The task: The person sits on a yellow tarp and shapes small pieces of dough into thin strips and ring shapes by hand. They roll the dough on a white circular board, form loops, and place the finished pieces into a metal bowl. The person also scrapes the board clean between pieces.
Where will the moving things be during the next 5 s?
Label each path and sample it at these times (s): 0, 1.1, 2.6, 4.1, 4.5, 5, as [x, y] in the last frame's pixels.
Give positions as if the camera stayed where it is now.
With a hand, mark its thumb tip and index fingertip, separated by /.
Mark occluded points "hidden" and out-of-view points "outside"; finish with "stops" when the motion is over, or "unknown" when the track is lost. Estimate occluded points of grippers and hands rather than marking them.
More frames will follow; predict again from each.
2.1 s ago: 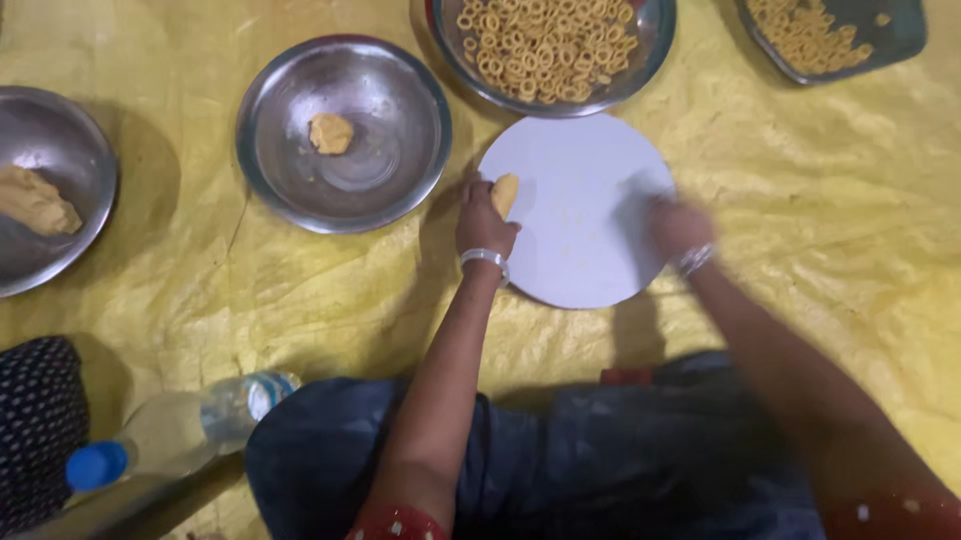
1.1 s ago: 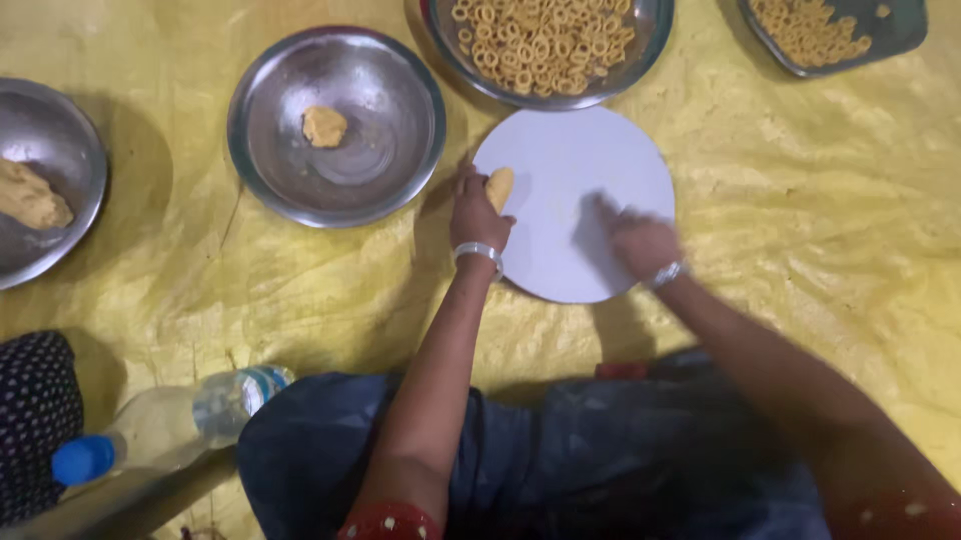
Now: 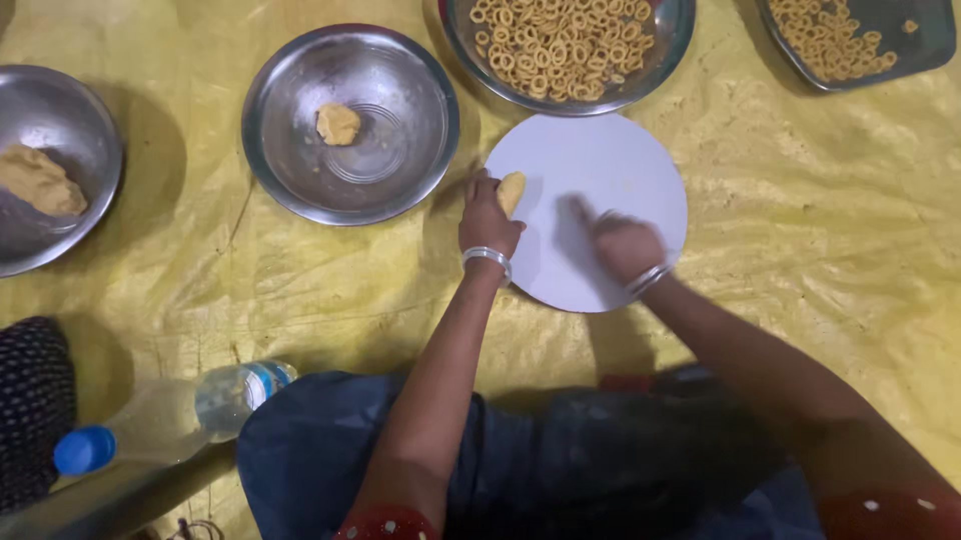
metal spoon: [584, 214] hidden [746, 281] stops
thick piece of yellow dough: [510, 192] [517, 196] [496, 184] [570, 244] [574, 243] [643, 229]
left hand: [526, 230]/[499, 192] [527, 230]/[505, 191] [521, 184]/[491, 180] [583, 257]/[568, 200] [587, 241]/[571, 182] [519, 178]/[525, 153]
right hand: [601, 254]/[590, 231] [728, 208]/[735, 182] [588, 149]/[638, 127] [580, 268]/[583, 217] [590, 253]/[583, 225] [648, 201]/[628, 206]

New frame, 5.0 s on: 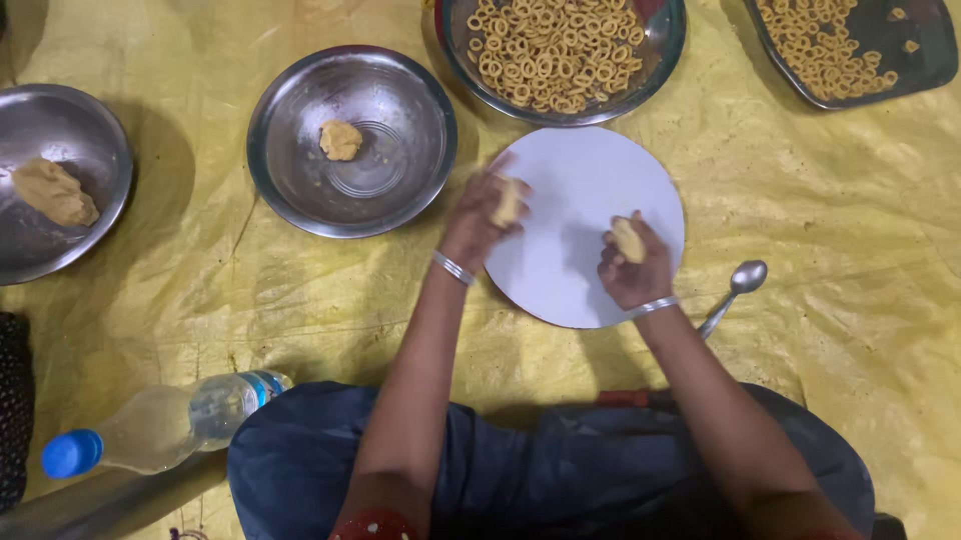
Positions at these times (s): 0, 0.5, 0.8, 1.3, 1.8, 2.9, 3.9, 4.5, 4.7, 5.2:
thick piece of yellow dough: [628, 239] [623, 274] [611, 264] [592, 249] [575, 236] [614, 197] [616, 229] [610, 196] [607, 221] [609, 211]
small lump of yellow dough: [508, 202] [390, 145] [379, 124] stops
left hand: [499, 186]/[510, 160] [431, 172]/[401, 147] [537, 264]/[527, 199] [527, 281]/[523, 203] [536, 283]/[531, 206] [515, 264]/[523, 203] [519, 250]/[519, 203] [513, 242]/[516, 201] [510, 249]/[507, 194] [503, 247]/[492, 196]
right hand: [633, 210]/[612, 215] [634, 208]/[625, 245] [556, 266]/[577, 221] [552, 154]/[606, 100] [563, 248]/[591, 189] [529, 208]/[547, 138] [529, 245]/[526, 190] [571, 147]/[611, 94] [549, 210]/[585, 148] [550, 184]/[580, 126]

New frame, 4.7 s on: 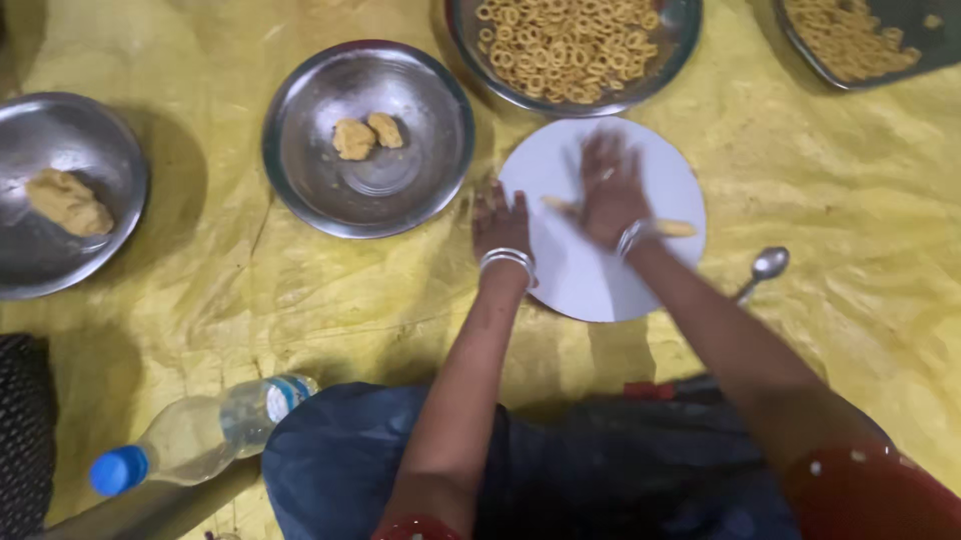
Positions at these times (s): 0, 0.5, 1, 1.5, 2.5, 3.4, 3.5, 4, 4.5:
thick piece of yellow dough: [619, 219] [619, 208] [611, 238] [616, 181] [602, 196] [587, 223] [581, 233] [618, 236] [596, 242]
left hand: [523, 253]/[517, 198] [516, 251]/[501, 202] [516, 252]/[499, 202] [517, 260]/[497, 207] [525, 259]/[503, 203] [533, 212]/[529, 205] [548, 205]/[537, 190] [601, 235]/[607, 194] [573, 219]/[580, 208]
right hand: [559, 212]/[592, 148] [559, 186]/[585, 126] [571, 234]/[597, 171] [628, 152]/[686, 100] [600, 199]/[643, 138] [622, 255]/[627, 233] [611, 261]/[620, 225] [637, 230]/[637, 210] [687, 208]/[681, 200]

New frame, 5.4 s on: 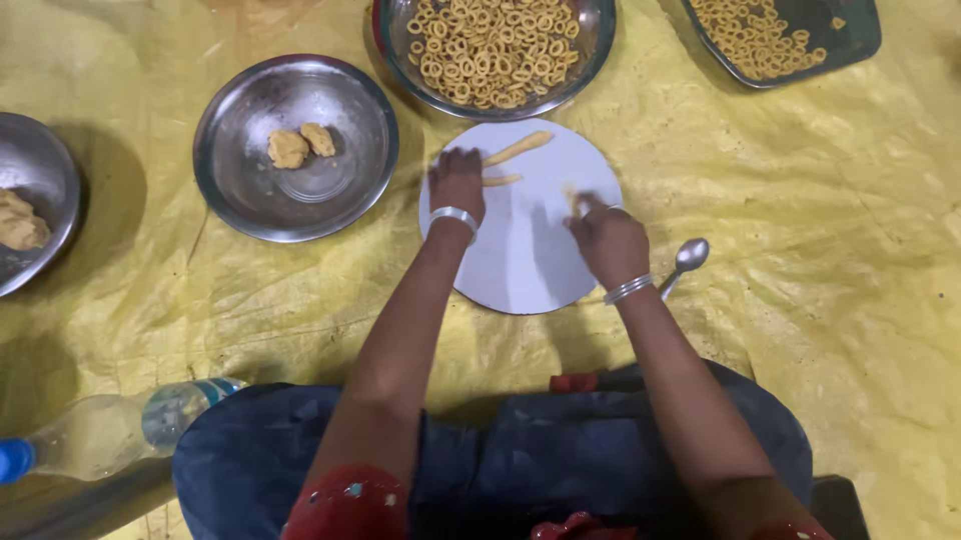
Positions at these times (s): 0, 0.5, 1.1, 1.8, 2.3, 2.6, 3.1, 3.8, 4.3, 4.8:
thin strip of yellow dough: [574, 202] [576, 251] [542, 259] [539, 262] [554, 231] [554, 256] [537, 262] [540, 234] [561, 268] [517, 248]
left hand: [468, 187]/[469, 153] [481, 290]/[445, 218] [457, 262]/[431, 205] [446, 256]/[427, 209] [453, 266]/[431, 210] [453, 266]/[431, 210] [451, 262]/[431, 210] [454, 259]/[434, 213] [455, 261]/[447, 229] [453, 266]/[446, 231]
right hand: [566, 224]/[574, 203] [511, 276]/[545, 214] [493, 306]/[526, 247] [497, 313]/[511, 251] [499, 241]/[531, 186] [488, 292]/[514, 233] [480, 313]/[503, 251] [504, 252]/[501, 225] [490, 235]/[503, 196] [512, 252]/[522, 200]

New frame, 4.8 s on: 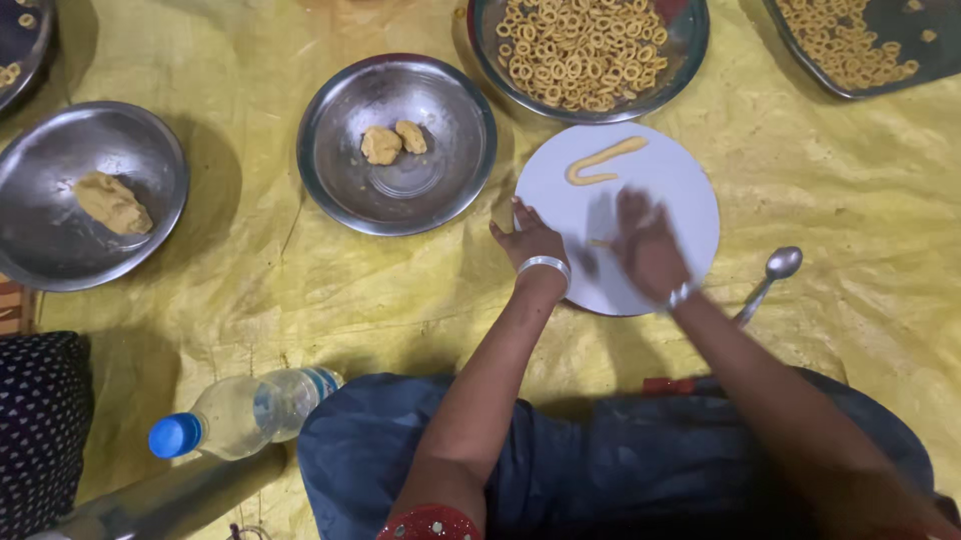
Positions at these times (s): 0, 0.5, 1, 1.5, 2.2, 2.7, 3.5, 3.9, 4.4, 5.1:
thin strip of yellow dough: [613, 245] [655, 250] [617, 201] [627, 212] [620, 209] [627, 210] [620, 214] [597, 231] [635, 219] [634, 228]
left hand: [546, 260]/[537, 226] [546, 259]/[531, 212] [549, 259]/[530, 210] [544, 256]/[523, 205] [545, 260]/[526, 208] [554, 261]/[527, 200] [566, 277]/[529, 202] [558, 275]/[529, 202] [571, 280]/[531, 197] [601, 244]/[599, 204]
right hand: [607, 248]/[621, 197] [584, 275]/[594, 215] [598, 212]/[631, 154] [625, 210]/[658, 151] [622, 199]/[658, 142] [620, 219]/[652, 156] [610, 225]/[640, 163] [596, 269]/[612, 206] [744, 226]/[726, 211] [707, 229]/[710, 213]

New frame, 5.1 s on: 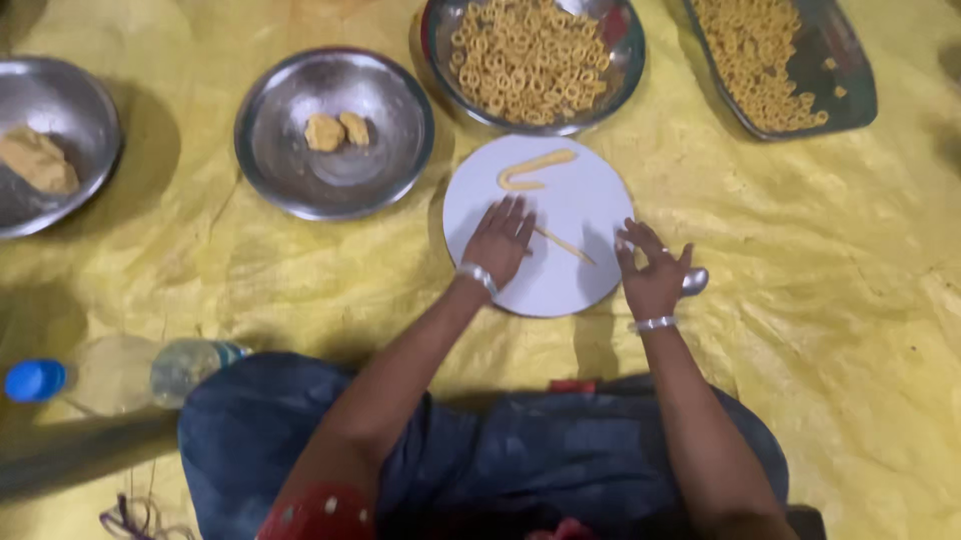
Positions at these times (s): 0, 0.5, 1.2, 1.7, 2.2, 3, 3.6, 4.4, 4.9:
left hand: [524, 252]/[525, 214] [509, 219]/[516, 217] [548, 259]/[558, 220] [535, 239]/[548, 218] [492, 139]/[501, 117] outside [519, 72]/[529, 57] [487, 233]/[508, 225] [464, 234]/[480, 222]
right hand: [616, 247]/[619, 231] [599, 261]/[604, 257] [617, 255]/[620, 238] [620, 252]/[621, 240] [609, 271]/[609, 261] [609, 262]/[610, 248] [607, 257]/[608, 243] [502, 295]/[524, 243] [486, 276]/[522, 230]

